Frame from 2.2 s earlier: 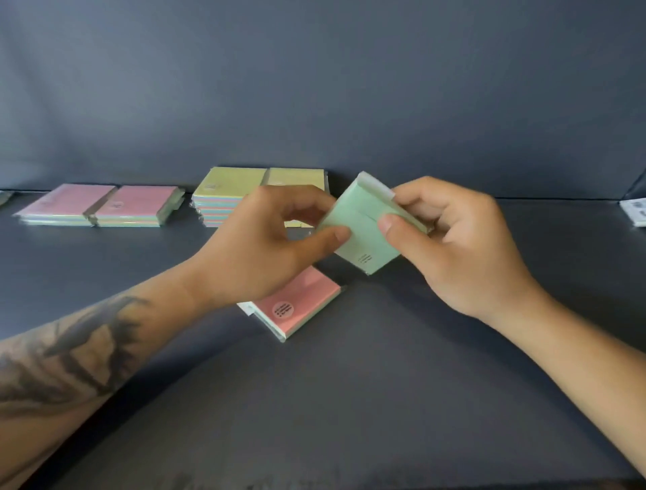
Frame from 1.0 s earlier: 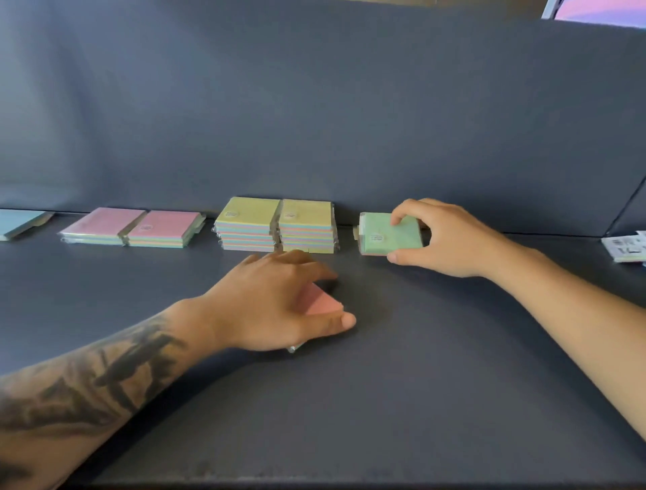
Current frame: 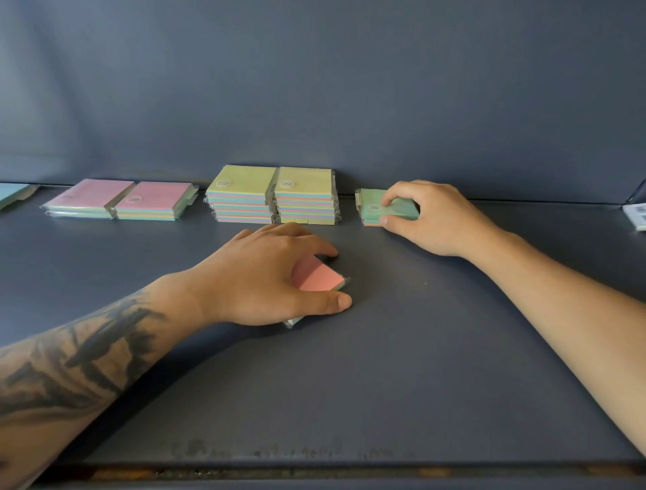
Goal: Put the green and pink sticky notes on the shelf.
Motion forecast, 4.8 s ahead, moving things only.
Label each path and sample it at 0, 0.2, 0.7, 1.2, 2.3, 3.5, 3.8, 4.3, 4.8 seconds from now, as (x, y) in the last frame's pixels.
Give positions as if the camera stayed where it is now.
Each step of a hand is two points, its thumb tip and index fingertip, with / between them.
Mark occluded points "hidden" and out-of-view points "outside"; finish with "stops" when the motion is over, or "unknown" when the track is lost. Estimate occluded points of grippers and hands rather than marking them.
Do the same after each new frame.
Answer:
pink sticky note pack: (306, 282) (306, 282) (285, 270) (305, 237) (200, 247) (82, 187) stops
left hand: (351, 300)/(340, 253) (348, 307)/(338, 238) (318, 299)/(285, 257) (307, 252)/(293, 206) (208, 229)/(225, 236) outside/(12, 229) outside/(17, 229) (10, 349)/(57, 287) unknown
right hand: (381, 218)/(382, 205) (384, 220)/(382, 199) (311, 279)/(312, 268) (342, 233)/(345, 194) (206, 294)/(210, 221) (81, 205)/(98, 176) (83, 205)/(102, 176) (113, 265)/(147, 217) outside

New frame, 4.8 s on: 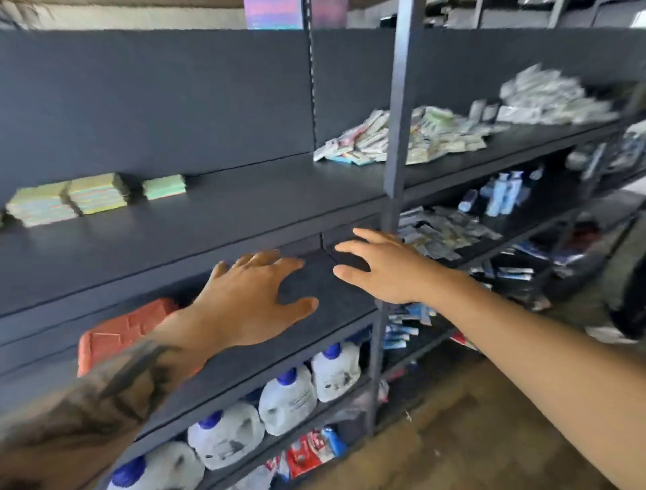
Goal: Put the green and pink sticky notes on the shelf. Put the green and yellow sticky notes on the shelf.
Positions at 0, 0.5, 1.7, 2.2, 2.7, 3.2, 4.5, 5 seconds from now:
green sticky note pack: hidden hidden (438, 148) (472, 145) (459, 234) (340, 462) outside outside
yellow sticky note pack: hidden hidden (459, 133) (487, 132) (500, 194) (400, 347) (66, 236) (68, 235)
left hand: (318, 297)/(303, 254) (479, 222)/(467, 194) (452, 160)/(431, 141) (488, 158)/(463, 133) (484, 245)/(436, 214) (386, 443)/(292, 425) (22, 261)/(24, 234) outside
right hand: (334, 266)/(335, 243) (487, 221)/(482, 211) (453, 143)/(438, 129) (481, 145)/(461, 134) (491, 218)/(457, 204) (395, 383)/(317, 353) (64, 260)/(53, 240) (1, 264)/(9, 244)

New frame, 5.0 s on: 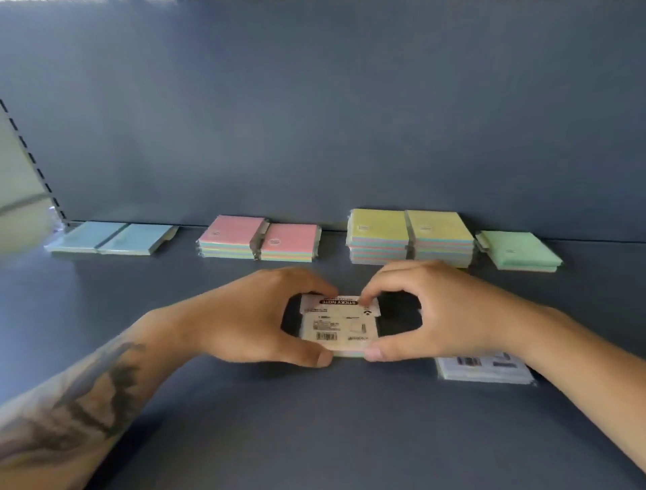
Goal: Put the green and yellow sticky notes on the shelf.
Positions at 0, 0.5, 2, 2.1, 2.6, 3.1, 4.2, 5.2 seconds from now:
green sticky note pack: (339, 325) (344, 277) (375, 282) (413, 271) (597, 255) (525, 243) stops
yellow sticky note pack: (482, 362) (482, 362) (482, 362) (482, 362) hidden hidden (506, 359) (497, 327)
left hand: (325, 363)/(339, 295) (333, 266)/(304, 305) (361, 269)/(365, 266) (391, 260)/(389, 265) (634, 358)/(537, 296) (610, 358)/(529, 295) (510, 393)/(473, 314) (467, 309)/(443, 288)
right hand: (365, 357)/(358, 307) (375, 292)/(369, 292) (408, 252)/(411, 236) (430, 317)/(438, 246) (602, 281)/(585, 236) (530, 261)/(517, 236) (521, 330)/(495, 306) (511, 315)/(531, 294)

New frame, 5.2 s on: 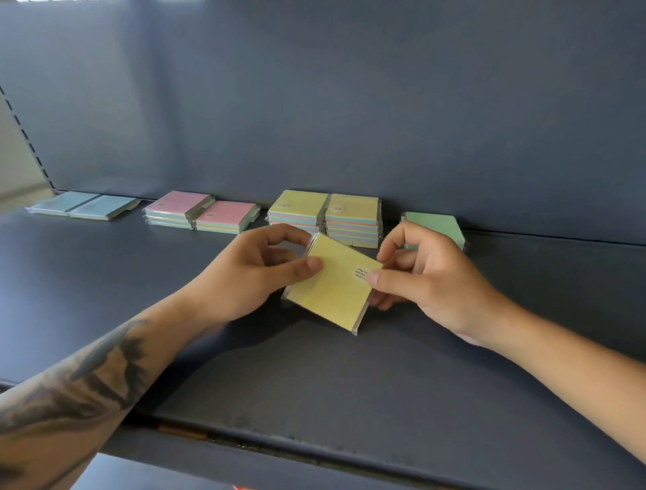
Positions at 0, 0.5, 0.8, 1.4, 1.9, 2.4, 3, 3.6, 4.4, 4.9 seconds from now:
yellow sticky note pack: (334, 283) (335, 278) (346, 258) (368, 225) (353, 200) stops
left hand: (319, 268)/(314, 253) (328, 256)/(314, 221) (328, 259)/(328, 263) (325, 276)/(324, 239) (325, 306)/(315, 258) (322, 307)/(315, 262) (357, 348)/(343, 292) unknown
right hand: (365, 279)/(385, 262) (366, 288)/(359, 268) (369, 283)/(372, 250) (356, 268)/(357, 213) (345, 226)/(349, 197) (346, 220)/(347, 202) (406, 280)/(410, 224) unknown

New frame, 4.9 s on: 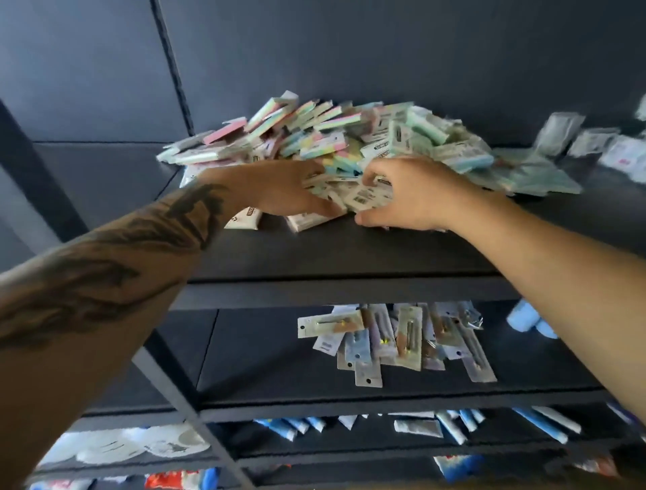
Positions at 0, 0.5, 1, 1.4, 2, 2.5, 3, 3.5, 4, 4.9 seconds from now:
green sticky note pack: (319, 185) (326, 172) outside hidden hidden outside outside outside outside outside
yellow sticky note pack: (363, 196) (362, 183) outside outside outside outside outside stops
left hand: (340, 206)/(324, 165) (349, 197)/(341, 153) outside unknown
right hand: (355, 219)/(362, 184) (375, 194)/(370, 170) outside unknown

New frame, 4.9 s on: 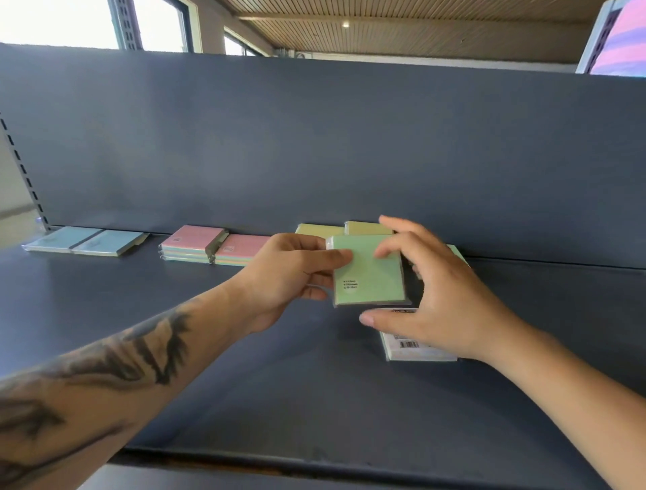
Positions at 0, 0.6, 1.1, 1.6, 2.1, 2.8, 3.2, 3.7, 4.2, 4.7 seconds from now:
green sticky note pack: (366, 270) (503, 276) (491, 272) stops
yellow sticky note pack: (416, 339) (416, 339) (416, 339) (416, 339) (416, 339) (417, 326) (418, 293) (392, 317) (394, 325) (359, 264)
left hand: (346, 258)/(348, 265) (441, 345)/(406, 292) (447, 367)/(418, 307) (447, 364)/(421, 311) (446, 370)/(421, 308) (427, 334)/(412, 324) (399, 317)/(398, 309) (401, 280)/(394, 299) (403, 324)/(398, 308) (338, 256)/(328, 262)
right hand: (365, 322)/(376, 264) (505, 306)/(501, 271) (492, 283)/(474, 263) (487, 281)/(469, 261) (480, 283)/(473, 258) (434, 348)/(421, 322) (443, 304)/(440, 298) (425, 344)/(429, 322) (412, 366)/(421, 307) (360, 296)/(363, 259)

